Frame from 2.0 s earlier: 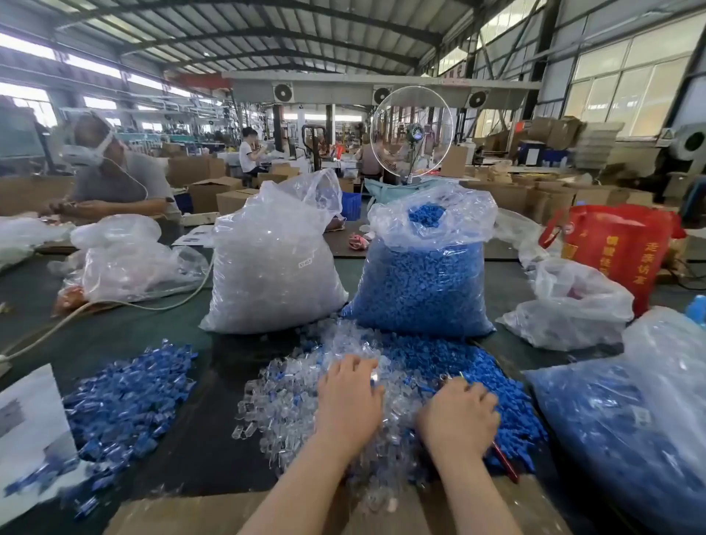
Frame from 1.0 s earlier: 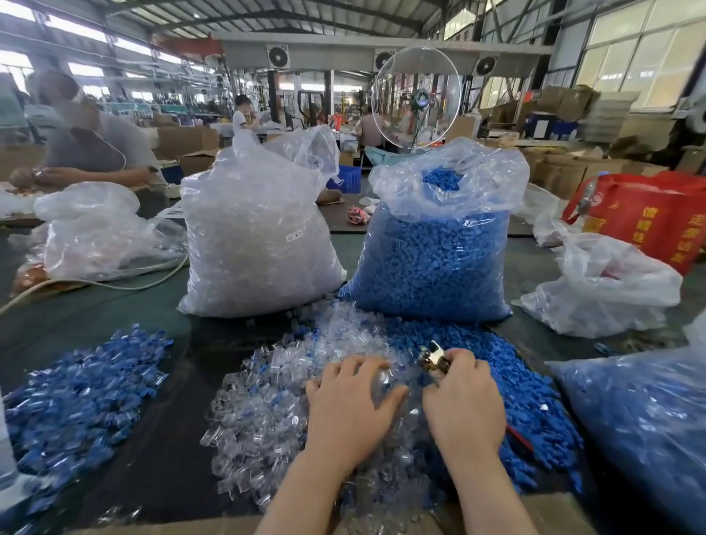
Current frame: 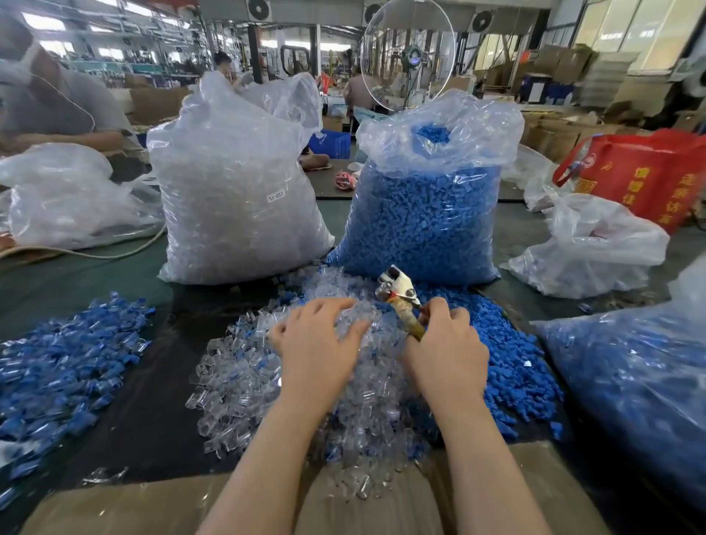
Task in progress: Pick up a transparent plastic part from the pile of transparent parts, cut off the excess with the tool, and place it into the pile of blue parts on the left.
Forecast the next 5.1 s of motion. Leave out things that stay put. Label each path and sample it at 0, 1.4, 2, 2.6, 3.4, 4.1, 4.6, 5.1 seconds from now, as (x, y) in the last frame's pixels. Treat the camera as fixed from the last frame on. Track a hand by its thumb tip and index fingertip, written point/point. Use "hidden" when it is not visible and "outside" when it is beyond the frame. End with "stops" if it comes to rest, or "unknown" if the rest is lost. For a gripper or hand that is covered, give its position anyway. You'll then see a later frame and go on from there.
cutting pliers with yellow taped handle: (405, 308) (421, 328) (437, 323) (432, 328) (410, 293) (396, 295) (390, 297) (382, 294)
small transparent plastic part: hidden hidden (333, 343) (337, 339) (346, 327) (360, 319) (363, 315) (361, 311)
left hand: (365, 314)/(354, 296) (357, 331)/(355, 330) (351, 338)/(353, 338) (347, 332)/(349, 335) (349, 323)/(350, 321) (361, 323)/(358, 318) (365, 321)/(364, 315) (360, 317)/(359, 312)
right hand: (406, 327)/(428, 314) (438, 349)/(445, 342) (451, 349)/(466, 340) (449, 352)/(454, 348) (396, 314)/(401, 317) (373, 315)/(378, 320) (374, 316)/(378, 319) (371, 317)/(370, 319)

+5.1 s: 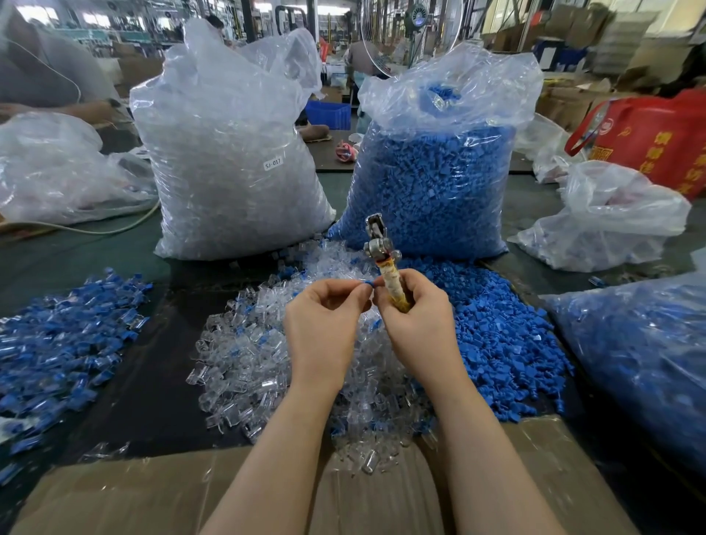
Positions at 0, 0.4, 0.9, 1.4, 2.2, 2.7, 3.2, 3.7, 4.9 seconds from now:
cutting pliers with yellow taped handle: (387, 266) (386, 265) (379, 266) (371, 289) (370, 293) (421, 291) (443, 302) stops
small transparent plastic part: (365, 283) (356, 283) (361, 283) (336, 266) (334, 267) (237, 300) (142, 332) stops
left hand: (364, 290)/(363, 285) (352, 284)/(352, 282) (356, 286)/(358, 283) (332, 271)/(333, 268) (328, 272)/(330, 267) (148, 325)/(148, 310) (301, 295)/(278, 278) (317, 306)/(322, 289) (325, 297)/(324, 299)
right hand: (376, 290)/(375, 292) (372, 286)/(382, 299) (366, 288)/(374, 299) (364, 314)/(385, 316) (382, 326)/(378, 318) (426, 310)/(438, 315) (450, 328)/(467, 319) (446, 327)/(458, 317) (445, 323)/(459, 325)

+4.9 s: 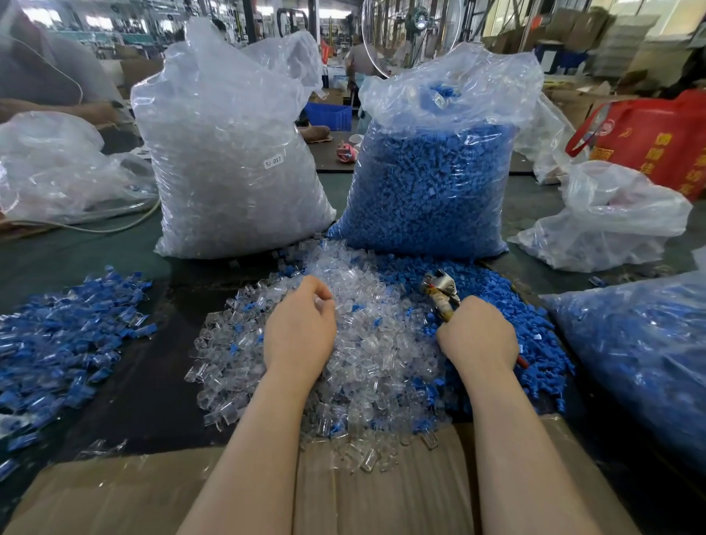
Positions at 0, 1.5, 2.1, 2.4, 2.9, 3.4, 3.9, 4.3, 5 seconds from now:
cutting pliers with yellow taped handle: (443, 299) (433, 296) (424, 269) (417, 268) (396, 263) (376, 263) (385, 261) (379, 262) (387, 264)
small transparent plastic part: hidden (338, 310) (336, 291) (338, 288) (353, 290) (356, 292) (364, 290) (357, 286) (357, 283)
left hand: (328, 296)/(328, 298) (345, 302)/(343, 293) (343, 292)/(344, 281) (342, 287)/(347, 280) (360, 288)/(365, 286) (362, 295)/(374, 281) (375, 291)/(380, 286) (360, 285)/(368, 284) (359, 288)/(354, 280)
right hand: (448, 322)/(462, 324) (441, 318)/(451, 315) (428, 294)/(433, 278) (417, 286)/(423, 286) (385, 284)/(392, 275) (359, 286)/(367, 281) (366, 278)/(371, 279) (367, 284)/(364, 280) (372, 282)/(380, 286)

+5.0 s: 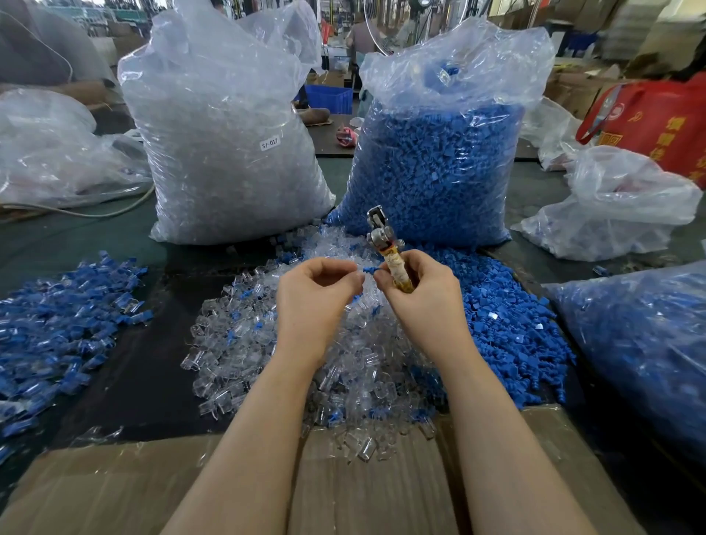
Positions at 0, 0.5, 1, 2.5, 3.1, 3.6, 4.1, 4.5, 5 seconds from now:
cutting pliers with yellow taped handle: (390, 252) (387, 252) (399, 254) (399, 271) (376, 276) (375, 270) (443, 285) (431, 283) (383, 256)
small transparent plastic part: (360, 271) (366, 271) (356, 262) (165, 286) (167, 306) stops
left hand: (361, 276)/(356, 268) (371, 273)/(369, 264) (354, 267)/(352, 264) (170, 283)/(171, 281) (357, 250)/(364, 271) (351, 245)/(359, 263) (335, 298)/(312, 281) (339, 299)/(331, 287) (376, 283)/(379, 268)
right hand: (374, 270)/(383, 274) (375, 271)/(383, 271) (386, 274)/(387, 278) (400, 295)/(396, 292) (383, 298)/(384, 291) (384, 294)/(384, 267) (454, 315)/(470, 311) (447, 308)/(457, 307) (380, 287)/(387, 294)

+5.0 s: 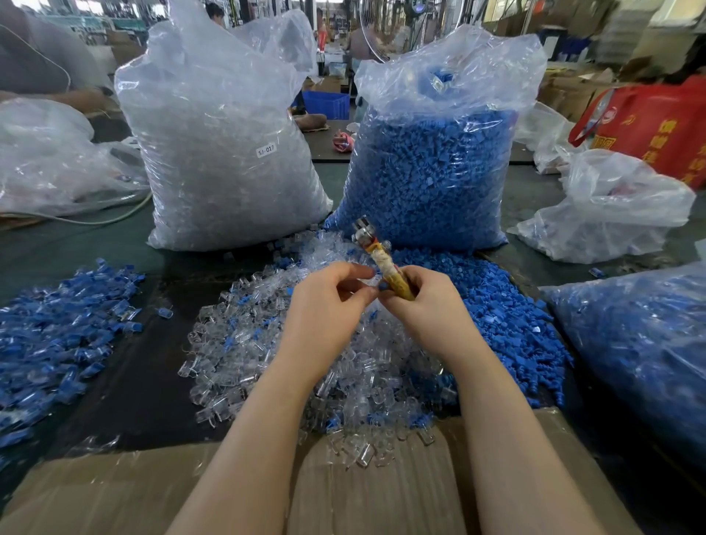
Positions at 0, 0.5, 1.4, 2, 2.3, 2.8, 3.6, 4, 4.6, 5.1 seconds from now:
cutting pliers with yellow taped handle: (382, 259) (376, 254) (391, 248) (397, 248) (399, 244) (394, 243) (392, 244) (392, 243) (391, 242) (385, 241)
small transparent plastic part: (371, 283) (366, 277) hidden hidden (357, 278) (344, 275) (346, 270) (347, 268) (366, 273) (359, 273)
left hand: (374, 287)/(378, 272) (365, 280)/(365, 279) (373, 307)/(357, 299) (363, 302)/(366, 290) (355, 277)/(362, 274) (351, 276)/(348, 271) (339, 298)/(334, 292) (347, 267)/(347, 268) (370, 276)/(361, 267) (358, 276)/(351, 270)
right hand: (379, 291)/(386, 298) (370, 288)/(372, 287) (385, 276)/(390, 292) (390, 273)/(393, 290) (387, 269)/(392, 284) (382, 269)/(386, 282) (383, 272)/(393, 289) (383, 271)/(391, 287) (382, 269)/(392, 287) (377, 270)/(388, 286)

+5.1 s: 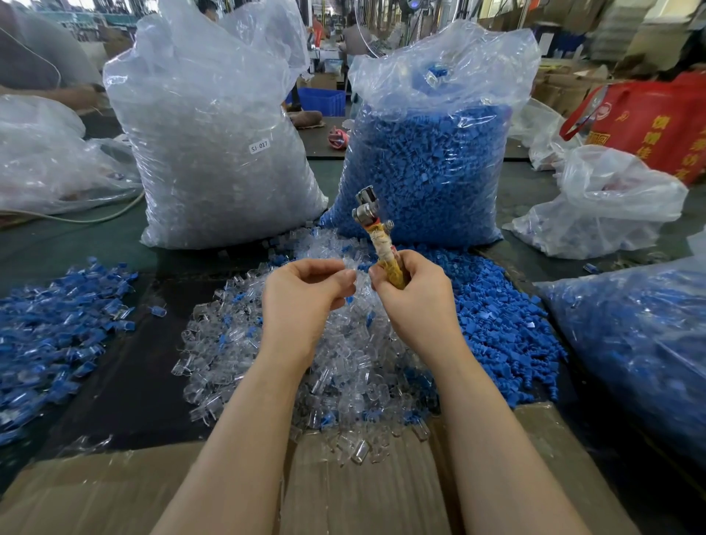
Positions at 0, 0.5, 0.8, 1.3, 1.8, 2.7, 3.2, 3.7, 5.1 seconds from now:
cutting pliers with yellow taped handle: (379, 237) (371, 239) (372, 240) (375, 246) (367, 273) (362, 273) (386, 260) (424, 266) (424, 263)
small transparent plastic part: (353, 269) (359, 270) (362, 270) (351, 264) (327, 253) (324, 249) (169, 266) hidden hidden
left hand: (352, 272)/(345, 266) (360, 273)/(359, 266) (361, 274)/(360, 265) (347, 268)/(347, 264) (322, 256)/(324, 250) (320, 252)/(323, 248) (173, 267)/(173, 267) (156, 272)/(153, 264) (341, 281)/(336, 291)
right hand: (372, 266)/(383, 283) (367, 269)/(376, 273) (370, 273)/(375, 281) (371, 283)/(370, 283) (369, 312)/(371, 301) (380, 313)/(371, 306) (395, 296)/(398, 295) (429, 300)/(445, 298) (427, 290)/(433, 296)

